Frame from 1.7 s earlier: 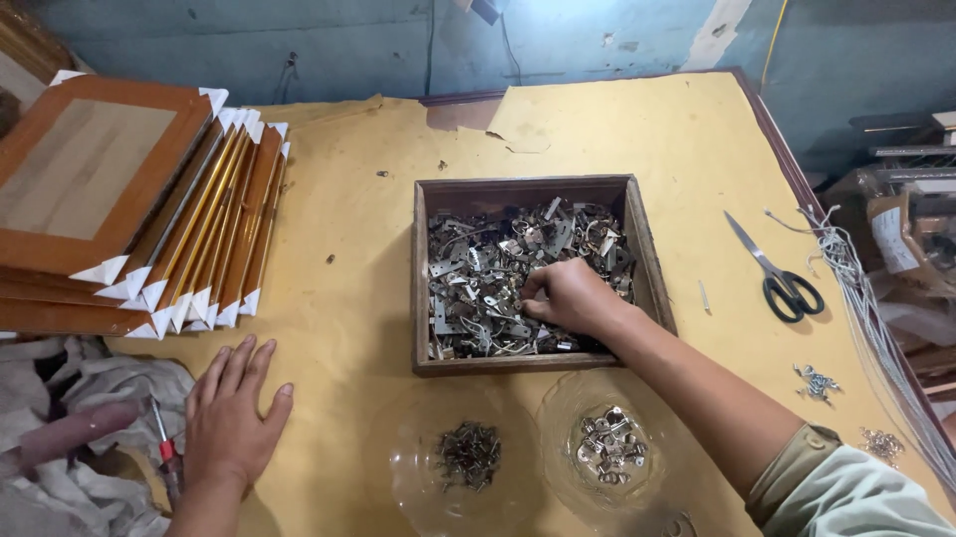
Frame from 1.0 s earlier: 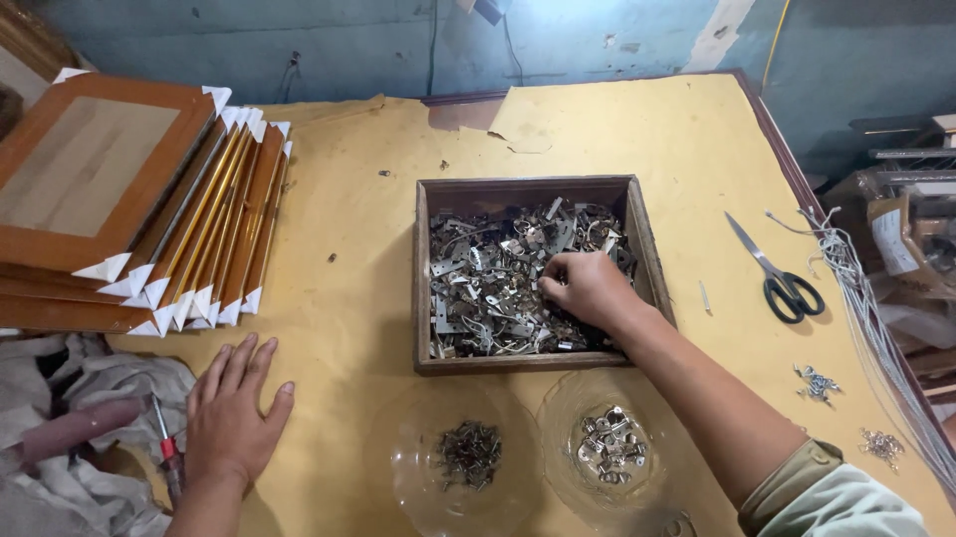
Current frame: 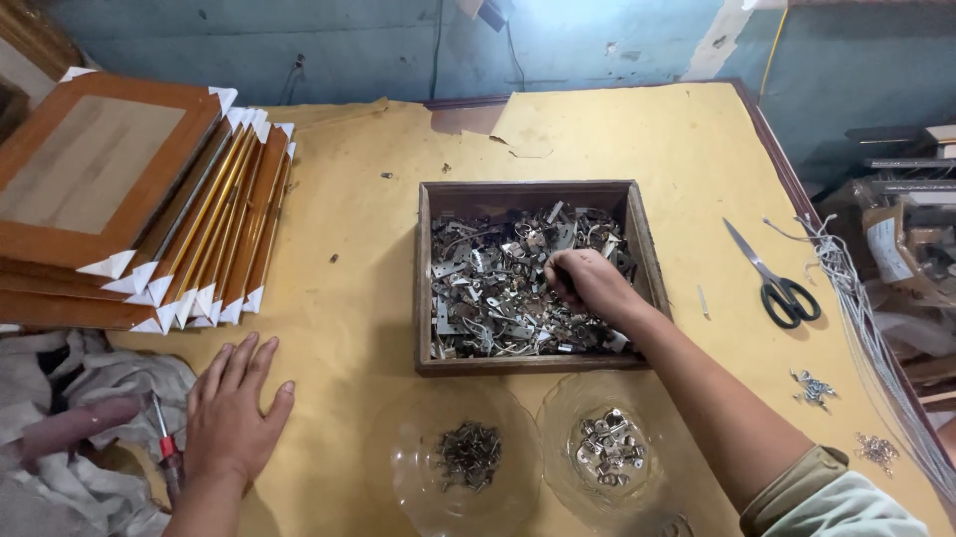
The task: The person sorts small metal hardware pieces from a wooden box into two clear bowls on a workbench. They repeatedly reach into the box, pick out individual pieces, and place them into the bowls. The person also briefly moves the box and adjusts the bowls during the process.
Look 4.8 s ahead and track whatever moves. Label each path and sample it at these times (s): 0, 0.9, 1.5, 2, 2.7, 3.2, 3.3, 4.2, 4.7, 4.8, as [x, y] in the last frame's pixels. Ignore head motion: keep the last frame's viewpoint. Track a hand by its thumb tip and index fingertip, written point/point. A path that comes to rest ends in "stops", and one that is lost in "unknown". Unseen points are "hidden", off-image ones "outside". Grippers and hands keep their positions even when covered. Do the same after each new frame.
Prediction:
right hand: [556, 260]/[554, 284] [536, 299]/[539, 302] [475, 410]/[455, 419] [556, 322]/[511, 303] [561, 295]/[555, 290] [564, 269]/[574, 268] [567, 271]/[570, 262] [551, 288]/[569, 276] [553, 295]/[550, 279] [551, 295]/[551, 282]

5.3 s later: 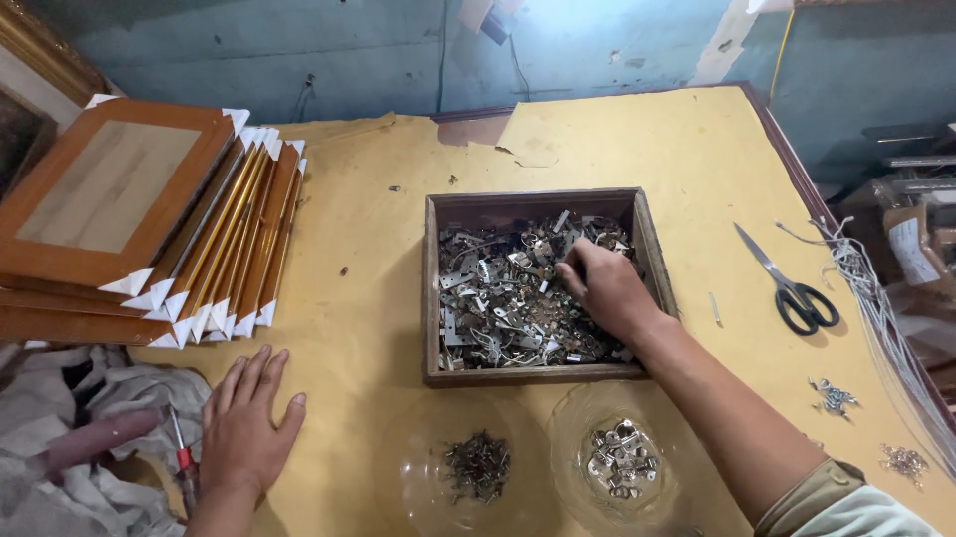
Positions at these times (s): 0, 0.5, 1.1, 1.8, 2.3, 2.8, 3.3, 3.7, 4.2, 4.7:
right hand: [558, 268]/[569, 272] [560, 287]/[547, 297] [553, 286]/[541, 284] [544, 318]/[543, 302] [534, 314]/[532, 306] [538, 314]/[535, 309] [565, 239]/[586, 276] [598, 347]/[572, 343] [581, 356]/[559, 329] [593, 296]/[580, 299]

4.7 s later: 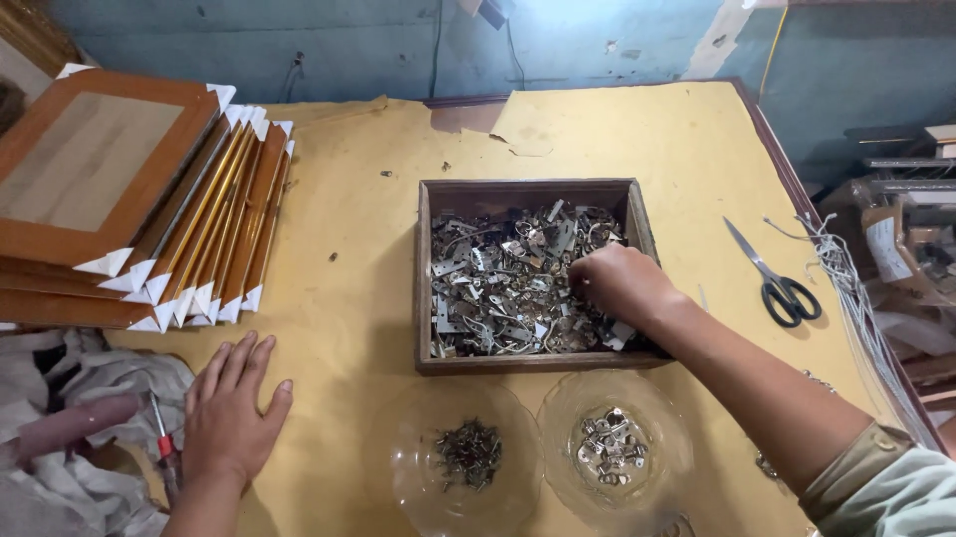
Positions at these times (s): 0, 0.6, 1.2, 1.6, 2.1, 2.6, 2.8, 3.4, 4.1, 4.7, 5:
right hand: [585, 286]/[572, 288] [558, 310]/[547, 304] [560, 275]/[559, 284] [580, 255]/[570, 283] [555, 302]/[546, 305] [575, 249]/[588, 275] [578, 245]/[586, 278] [577, 307]/[573, 316] [570, 297]/[559, 296] [565, 293]/[569, 297] [564, 316]/[553, 318]

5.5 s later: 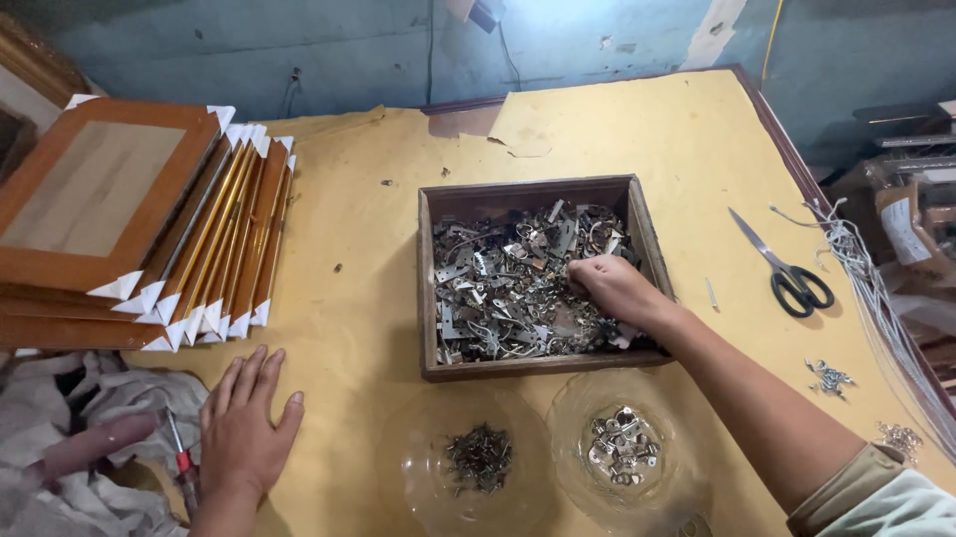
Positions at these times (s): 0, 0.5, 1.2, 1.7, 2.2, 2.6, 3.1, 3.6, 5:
flat whitish metal plate: [626, 336] [626, 336] [626, 336] [626, 336] [626, 336] [626, 336] [626, 336] [626, 336] [518, 304]
right hand: [573, 267]/[595, 290] [552, 322]/[542, 319] [545, 294]/[554, 298] [547, 313]/[546, 315] [562, 314]/[562, 315] [554, 316]/[548, 318] [597, 270]/[587, 277] [468, 457]/[444, 445] [516, 295]/[508, 277]

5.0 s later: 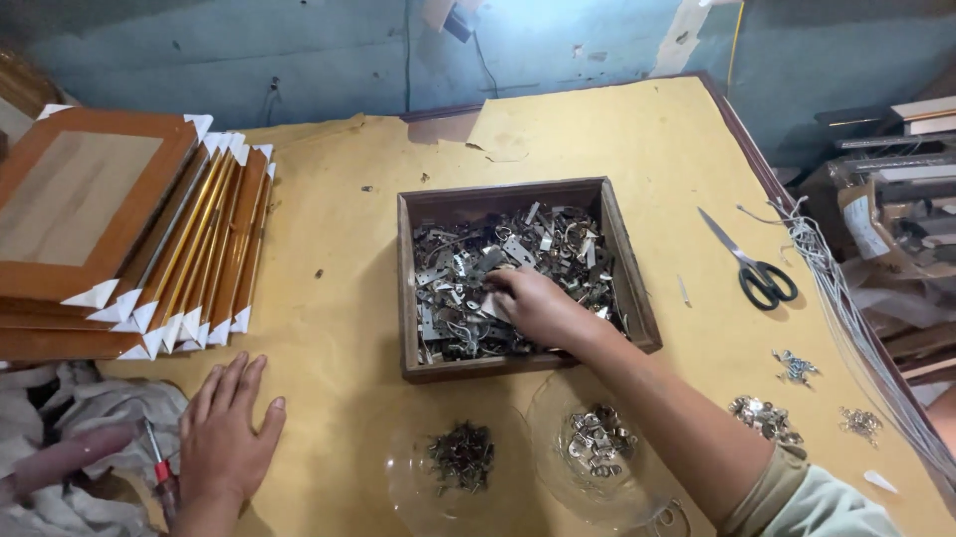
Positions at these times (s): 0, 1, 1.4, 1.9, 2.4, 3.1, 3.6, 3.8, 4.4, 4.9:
flat whitish metal plate: [494, 306] [470, 305] stops
right hand: [492, 297]/[485, 280] [552, 283]/[541, 277] [543, 313]/[532, 308] [548, 319]/[546, 317] [534, 316]/[523, 327] [542, 321]/[530, 318] [537, 325]/[534, 325] [545, 313]/[535, 309] [541, 304]/[541, 298] [548, 299]/[519, 297]

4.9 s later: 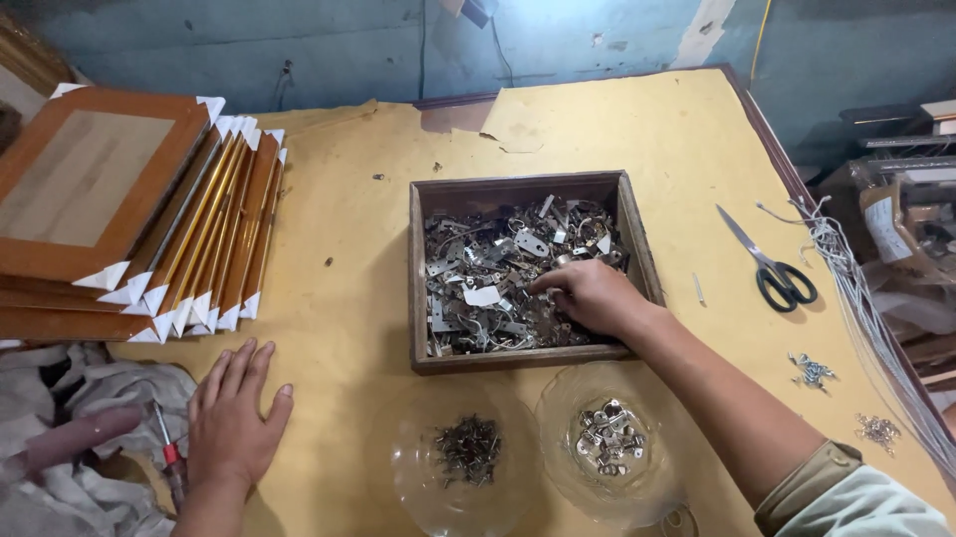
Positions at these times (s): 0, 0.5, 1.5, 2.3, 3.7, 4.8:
right hand: [561, 293]/[531, 290] [552, 302]/[552, 293] [552, 260]/[551, 288] [546, 307]/[550, 299] [559, 292]/[557, 277] [553, 279]/[560, 280]

